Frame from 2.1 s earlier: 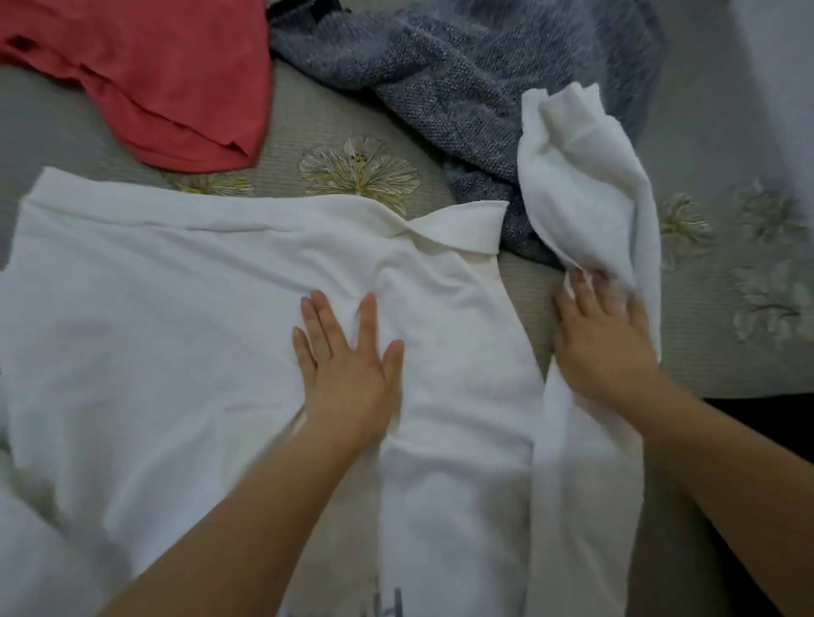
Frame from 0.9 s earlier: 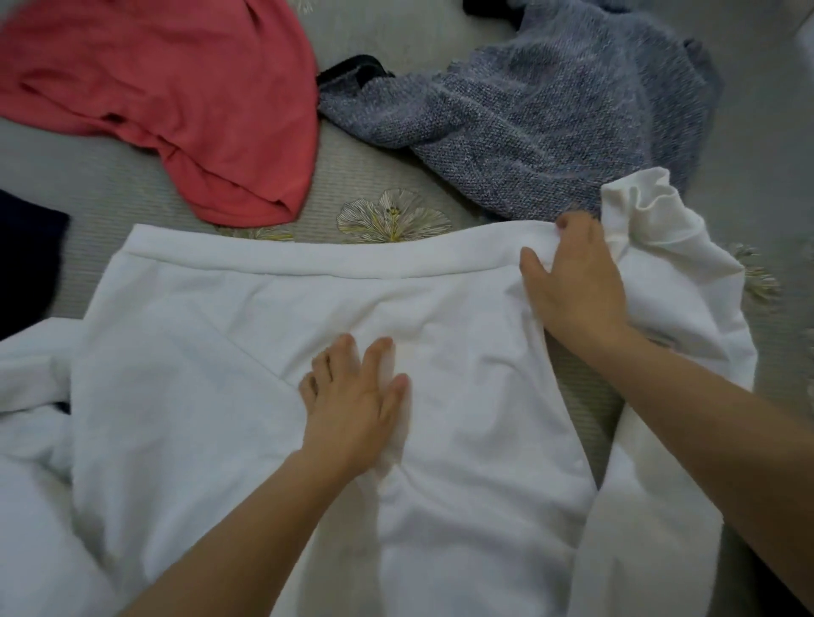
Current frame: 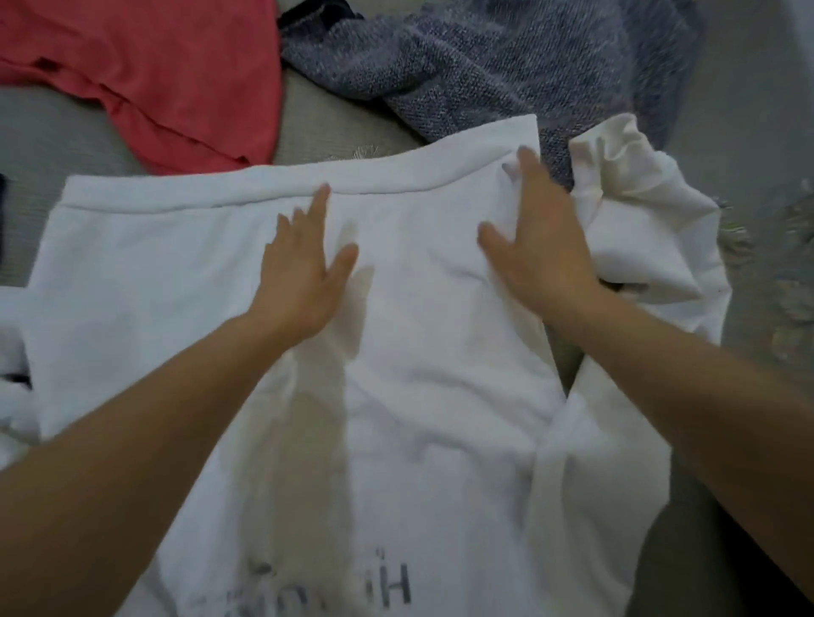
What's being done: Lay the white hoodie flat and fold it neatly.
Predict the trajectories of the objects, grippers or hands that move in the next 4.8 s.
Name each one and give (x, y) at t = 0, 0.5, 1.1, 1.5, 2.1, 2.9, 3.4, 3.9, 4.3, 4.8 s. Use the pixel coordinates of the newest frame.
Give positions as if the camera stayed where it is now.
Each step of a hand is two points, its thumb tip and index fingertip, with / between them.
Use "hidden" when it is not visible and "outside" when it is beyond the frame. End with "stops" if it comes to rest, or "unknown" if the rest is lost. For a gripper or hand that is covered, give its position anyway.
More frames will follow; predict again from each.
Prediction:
white printed sweatshirt: (324, 420) (330, 445) (335, 521) (342, 509) (344, 535) (327, 541) (322, 593) (328, 562) (324, 508) (342, 541)
left hand: (351, 242)/(323, 187) (374, 577)/(361, 506) outside outside outside outside outside outside (474, 420)/(435, 391) (267, 511)/(269, 518)
right hand: (484, 219)/(519, 154) (540, 500)/(547, 428) outside outside outside outside/(681, 587) outside outside/(534, 604) outside/(518, 567) outside/(515, 557)

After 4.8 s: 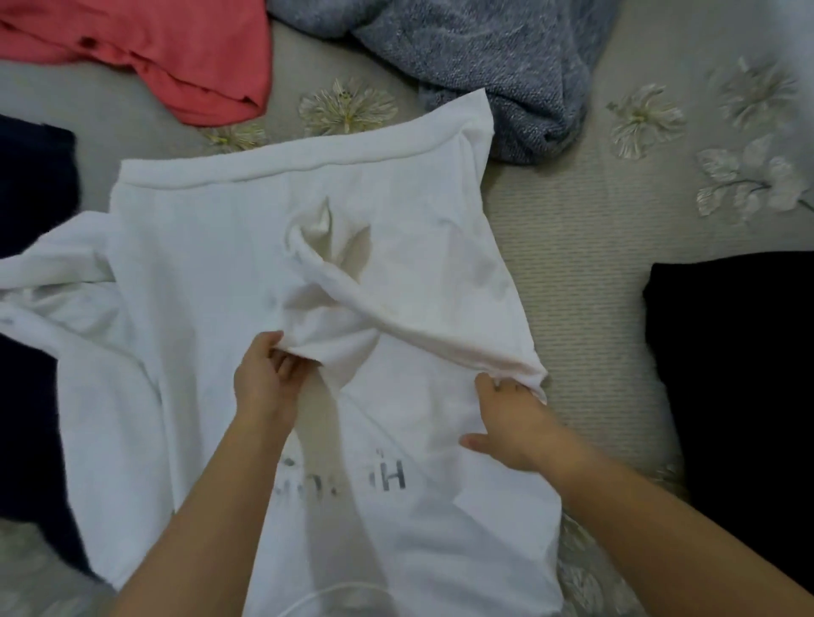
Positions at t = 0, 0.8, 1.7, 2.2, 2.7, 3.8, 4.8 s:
white printed sweatshirt: (343, 356) (324, 353) (325, 363) (349, 362) (338, 365) (234, 394) (231, 395)
left hand: (288, 333)/(289, 335) (267, 261)/(256, 253) (478, 504)/(445, 503) (576, 584)/(577, 595) (188, 489)/(174, 468) outside (213, 508)/(200, 433)
right hand: (458, 433)/(479, 378) (423, 389)/(441, 320) (516, 349)/(535, 377) (558, 371)/(570, 337) (363, 464)/(357, 407) (249, 518)/(230, 426) (158, 237)/(157, 239)

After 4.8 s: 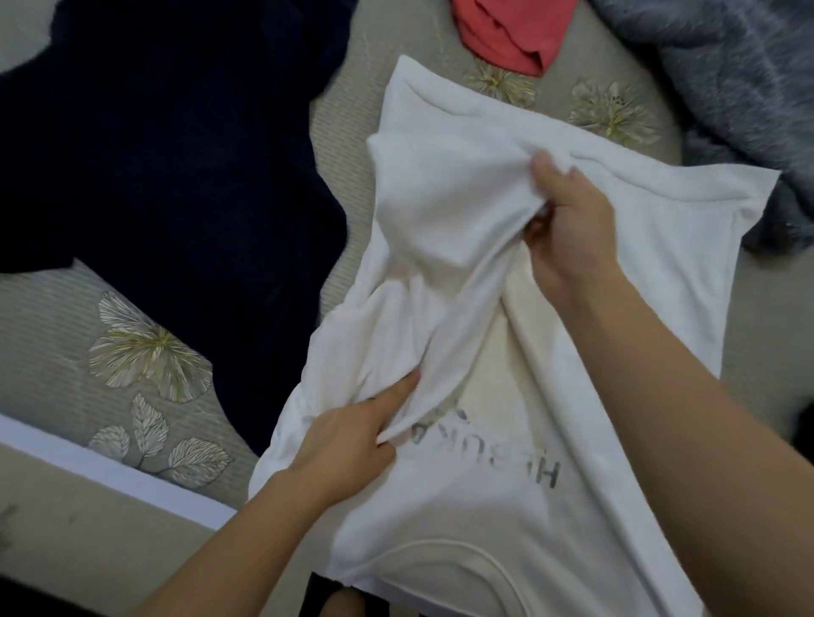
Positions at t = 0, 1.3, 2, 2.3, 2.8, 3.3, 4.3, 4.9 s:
white printed sweatshirt: (496, 337) (535, 349) (534, 371) (546, 399) (550, 570) (564, 461) (548, 351) (539, 364)
left hand: (392, 425)/(418, 353) (418, 434)/(417, 376) (307, 586)/(370, 519) (332, 567)/(376, 527) outside (467, 361)/(423, 392) (429, 161)/(419, 185) (415, 396)/(392, 346)
right hand: (525, 164)/(521, 164) (497, 400)/(521, 350) outside/(553, 608) outside/(555, 602) outside (755, 432)/(768, 469) (684, 253)/(672, 264) (605, 420)/(598, 381)

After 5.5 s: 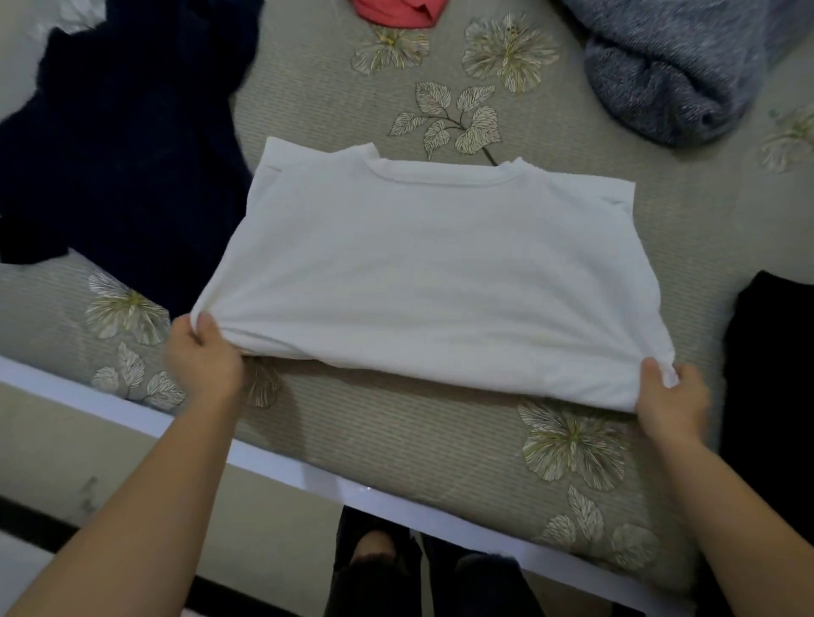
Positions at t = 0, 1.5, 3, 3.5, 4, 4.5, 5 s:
white printed sweatshirt: (445, 274) (390, 270) (390, 328) (480, 369) (448, 381) (437, 375) (440, 374)
left hand: (201, 315)/(210, 321) (293, 268)/(341, 257) (243, 359)/(260, 357) (306, 291)/(311, 292) (347, 254)/(343, 249) (336, 204)/(335, 216) (365, 320)/(362, 281)
right hand: (644, 361)/(654, 367) (362, 229)/(369, 209) (394, 261)/(445, 223) (508, 360)/(531, 373) (501, 282)/(512, 283) (506, 241)/(512, 252) (418, 306)/(424, 270)

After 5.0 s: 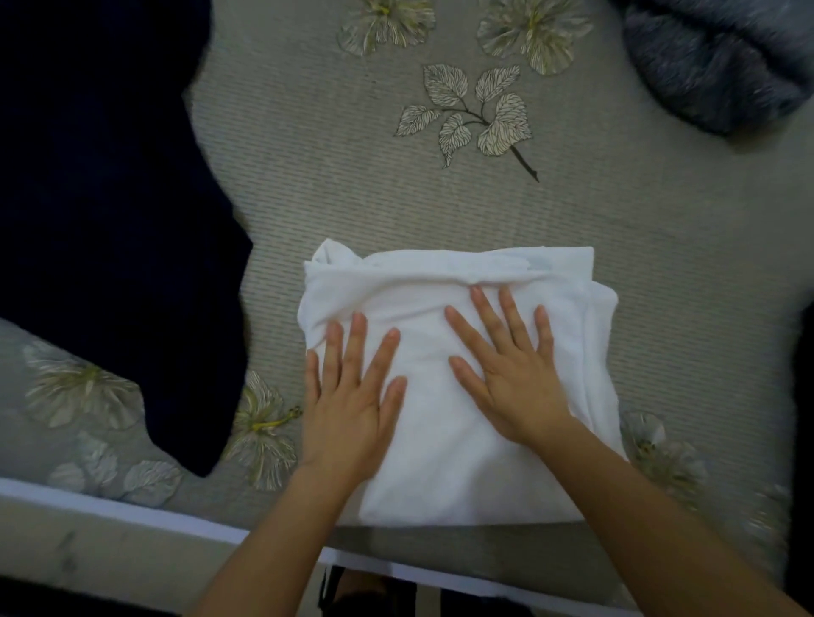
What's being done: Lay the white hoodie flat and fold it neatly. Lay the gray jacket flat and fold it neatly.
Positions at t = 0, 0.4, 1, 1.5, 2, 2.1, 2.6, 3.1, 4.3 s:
white printed sweatshirt: (452, 388) (458, 385) (675, 468) outside outside outside outside stops
gray knit jacket: (725, 51) (725, 51) (725, 51) (725, 51) (725, 51) (725, 51) (725, 51) outside hidden
left hand: (394, 378)/(385, 328) (370, 400)/(302, 353) (733, 458)/(703, 364) outside outside outside (615, 223)/(600, 178) (575, 205)/(566, 163) (380, 282)/(383, 328)
right hand: (457, 355)/(456, 306) (561, 386)/(622, 368) outside outside outside outside (757, 284)/(778, 249) (709, 70)/(763, 2) (649, 566)/outside

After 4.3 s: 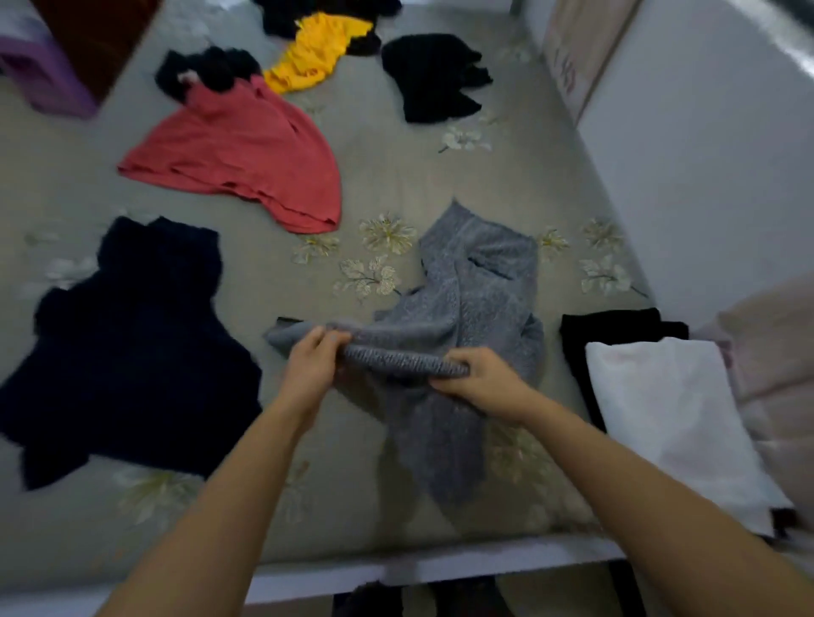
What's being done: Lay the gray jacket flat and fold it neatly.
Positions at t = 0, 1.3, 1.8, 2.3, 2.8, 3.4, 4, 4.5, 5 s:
gray knit jacket: (452, 331) (461, 275) (526, 221) (519, 292) (496, 389) (512, 398) (524, 419) (540, 425) (459, 294)
left hand: (346, 334)/(350, 342) outside outside (575, 180)/(582, 195) (551, 242)/(585, 245) (474, 409)/(442, 404) (484, 424)/(434, 414) (481, 384)/(483, 392) (314, 33)/(302, 27)
right hand: (431, 387)/(444, 390) (640, 87)/(618, 139) outside outside (606, 281)/(574, 212) (697, 401)/(644, 381) (727, 434)/(686, 425) (756, 448)/(733, 430) (682, 153)/(697, 132)

